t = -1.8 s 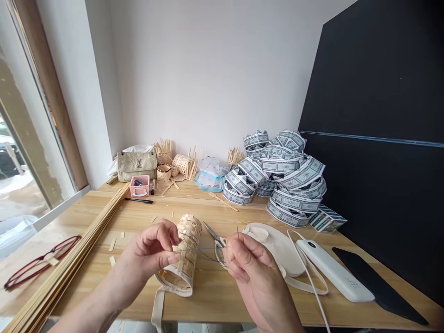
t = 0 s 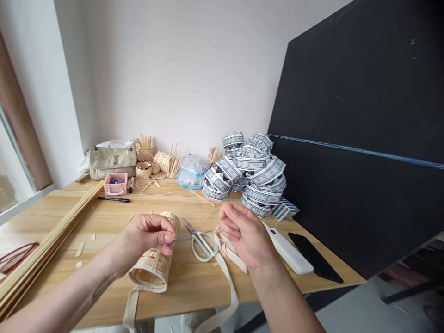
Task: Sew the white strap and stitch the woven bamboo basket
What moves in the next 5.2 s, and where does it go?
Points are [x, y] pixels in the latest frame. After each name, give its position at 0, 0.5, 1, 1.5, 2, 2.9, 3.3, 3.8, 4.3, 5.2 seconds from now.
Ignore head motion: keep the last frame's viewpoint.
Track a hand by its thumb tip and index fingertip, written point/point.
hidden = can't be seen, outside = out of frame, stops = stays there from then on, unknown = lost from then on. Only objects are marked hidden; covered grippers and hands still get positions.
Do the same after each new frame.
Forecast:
tall cylindrical woven bamboo basket: [157, 256] [157, 256] [157, 256] [158, 248] [132, 225] [142, 231] [137, 238] [142, 248] [143, 251] [135, 249]
white-handled scissors: [198, 240] [198, 240] [198, 240] [198, 240] [197, 240] [175, 231] [146, 225] [146, 238] [149, 245] [147, 317]
white fabric strap: [132, 310] [132, 310] [132, 310] [132, 310] [132, 310] [132, 310] [132, 310] [103, 319] [90, 330] [107, 329]
sewing needle with thread: [222, 208] [277, 159] [246, 219] [246, 215] hidden hidden hidden hidden hidden hidden
left hand: [181, 235]/[174, 239] [173, 159]/[173, 167] unknown
right hand: [223, 202]/[222, 218] [273, 156]/[270, 159] [242, 215]/[243, 214] [242, 218]/[244, 215] [203, 238]/[205, 236] [172, 240]/[174, 223] [151, 230]/[145, 219] [153, 241]/[146, 229] [157, 249]/[152, 236] outside

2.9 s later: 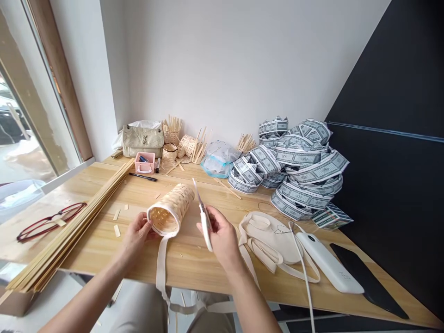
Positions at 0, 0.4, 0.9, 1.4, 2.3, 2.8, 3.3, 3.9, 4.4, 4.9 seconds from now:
tall cylindrical woven bamboo basket: [171, 209] [167, 215] [172, 225] [173, 229] [168, 226] stops
white-handled scissors: [203, 216] [174, 204] [173, 216] [177, 223] [174, 286] [166, 284] [160, 284] [154, 293] [150, 301] [148, 288]
white fabric strap: [184, 308] [184, 308] [142, 279] [133, 286] [145, 289] [147, 290] [143, 288] [215, 301] stops
left hand: [157, 217]/[155, 219] [153, 225]/[154, 224] [157, 253]/[150, 237] [155, 244]/[147, 257] [152, 249]/[147, 245] [146, 252]/[149, 257] [141, 252]/[146, 258] [139, 253]/[140, 260] [138, 257]/[139, 264] [135, 261]/[137, 269]
right hand: [199, 223]/[201, 207] [178, 210]/[173, 198] [180, 221]/[174, 208] [184, 228]/[179, 215] [172, 306]/[173, 301] [165, 301]/[167, 301] [155, 298]/[161, 301] [152, 301]/[153, 312] [147, 307]/[150, 317] [147, 293]/[153, 304]

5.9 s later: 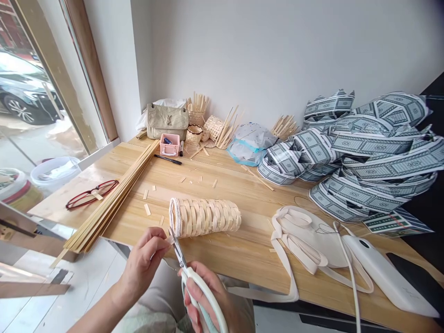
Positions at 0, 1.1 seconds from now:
white-handled scissors: [185, 271] [181, 281]
left hand: [163, 242]/[168, 251] [153, 248]/[158, 254]
right hand: [187, 273]/[180, 277] [179, 288]/[178, 287]

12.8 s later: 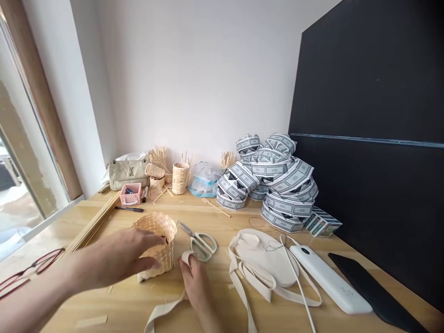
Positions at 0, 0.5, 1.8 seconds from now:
white fabric strap: [170, 305] [193, 324] [106, 262]
wide round woven bamboo basket: [155, 242] [147, 248] hidden
left hand: [155, 266]/[163, 246] [136, 256]/[138, 264] [113, 238]/[120, 232]
right hand: [183, 256]/[178, 263] [201, 270]/[202, 291] unknown

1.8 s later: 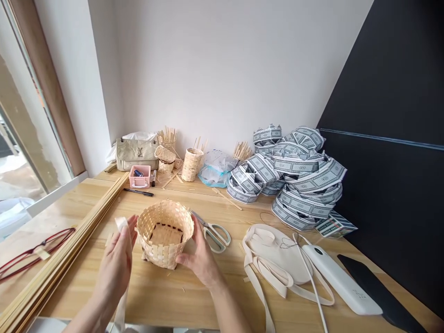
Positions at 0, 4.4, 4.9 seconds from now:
white fabric strap: [123, 250] [259, 326] [255, 307]

